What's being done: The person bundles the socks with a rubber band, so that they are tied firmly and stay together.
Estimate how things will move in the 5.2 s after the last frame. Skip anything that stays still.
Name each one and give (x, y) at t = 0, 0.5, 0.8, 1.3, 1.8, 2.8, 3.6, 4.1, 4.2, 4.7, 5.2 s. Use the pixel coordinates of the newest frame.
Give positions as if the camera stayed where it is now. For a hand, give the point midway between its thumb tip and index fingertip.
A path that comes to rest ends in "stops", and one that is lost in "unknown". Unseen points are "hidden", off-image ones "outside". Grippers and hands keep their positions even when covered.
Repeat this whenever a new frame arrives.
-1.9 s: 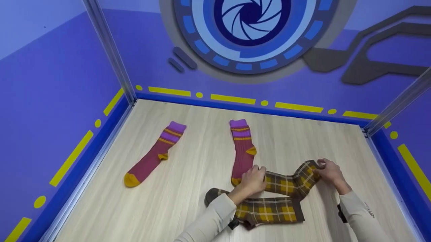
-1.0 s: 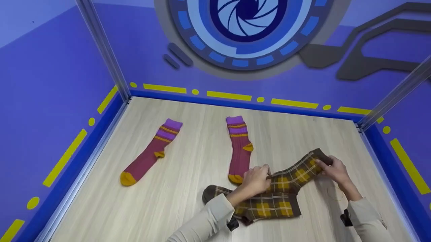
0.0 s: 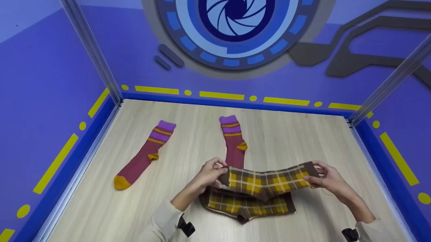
brown and yellow plaid sock: (267, 183) (257, 200) (253, 203) (249, 203) (247, 204) (238, 202) stops
maroon sock with purple cuff: (234, 146) (234, 146) (234, 146) (234, 146) (234, 146) (234, 146) (234, 148) (241, 151) (243, 151) (247, 166) (247, 173)
left hand: (230, 171) (217, 187) (212, 192) (208, 192) (206, 195) (226, 177) (240, 186) (235, 185) (234, 185) (219, 180) (211, 177)
right hand: (307, 174) (293, 196) (287, 200) (287, 202) (286, 202) (269, 170) (243, 149) (250, 153) (253, 155) (259, 174) (262, 175)

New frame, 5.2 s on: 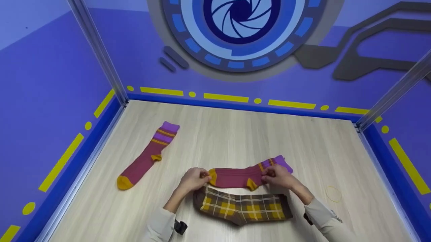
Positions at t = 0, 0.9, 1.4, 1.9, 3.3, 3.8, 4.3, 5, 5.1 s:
maroon sock with purple cuff: (250, 177) (248, 179) (246, 178) (245, 175) (244, 181) (244, 202) (244, 207) (240, 194) (240, 193)
left hand: (213, 180) (211, 182) (210, 175) (208, 169) (201, 172) (201, 186) (202, 198) (199, 187) (199, 185)
right hand: (265, 179) (285, 179) (285, 173) (289, 170) (292, 179) (296, 197) (290, 209) (284, 195) (284, 193)

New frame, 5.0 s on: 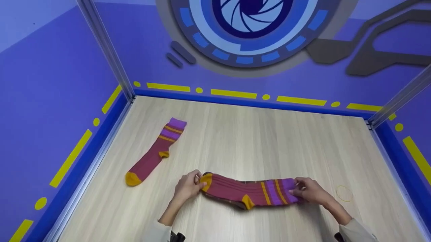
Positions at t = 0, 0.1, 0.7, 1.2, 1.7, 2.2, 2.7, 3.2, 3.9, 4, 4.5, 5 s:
maroon sock with purple cuff: (159, 151) (159, 151) (159, 151) (159, 151) (158, 151) (158, 151) (158, 149) (157, 150) (168, 157) (171, 159) (175, 165) (177, 166)
left hand: (207, 184) (207, 182) (167, 173) (140, 182) (138, 184) (136, 185) (138, 184) (138, 184) (141, 178) (142, 176) (140, 170) (144, 172)
right hand: (293, 193) (293, 192) (294, 173) (274, 163) (246, 155) (200, 160) (178, 149) (175, 149) (186, 160) (190, 164) (205, 152) (206, 149)

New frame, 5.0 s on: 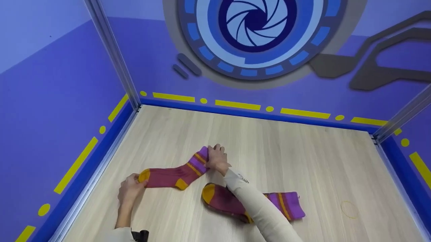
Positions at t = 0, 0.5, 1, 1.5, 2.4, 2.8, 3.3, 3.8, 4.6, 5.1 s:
maroon sock with purple cuff: (180, 175) (185, 180) (193, 179) (203, 175) (234, 167) (246, 179) (250, 193) (252, 206) (246, 196) (244, 187)
left hand: (147, 181) (152, 185) (161, 183) (173, 171) (194, 165) (204, 172) (209, 183) (211, 195) (208, 188) (206, 182)
right hand: (208, 159) (217, 172) (228, 174) (238, 159) (281, 157) (293, 170) (299, 189) (301, 207) (288, 197) (280, 183)

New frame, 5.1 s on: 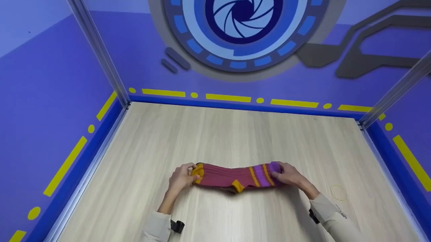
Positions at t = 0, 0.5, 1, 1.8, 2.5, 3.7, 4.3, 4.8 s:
maroon sock with purple cuff: (238, 177) (238, 178) (236, 186) (240, 186) stops
yellow rubber band: (339, 192) (339, 192) (339, 192) (339, 192) (335, 194) (320, 183) (305, 164) (281, 164)
left hand: (201, 176) (208, 167) (268, 177) stops
right hand: (273, 171) (275, 174) (270, 172) (337, 182) (341, 195) (322, 184) (305, 160) (280, 168)

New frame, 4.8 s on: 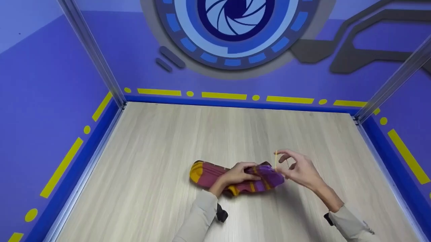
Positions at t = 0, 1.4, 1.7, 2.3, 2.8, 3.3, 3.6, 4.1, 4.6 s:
maroon sock with purple cuff: (237, 186) (241, 182) (241, 184) (240, 187) (240, 189) (240, 193) (241, 196) (243, 196) (237, 180)
yellow rubber band: (276, 161) (261, 167) (264, 172) (264, 175) (266, 179) (265, 182) (264, 187) (261, 187) (265, 182)
left hand: (264, 177) (261, 164) (265, 168) (263, 174) (264, 175) (265, 180) (260, 187) (256, 186) (267, 195)
right hand: (276, 164) (263, 170) (265, 174) (267, 178) (268, 181) (267, 184) (267, 185) (273, 184) (272, 177)

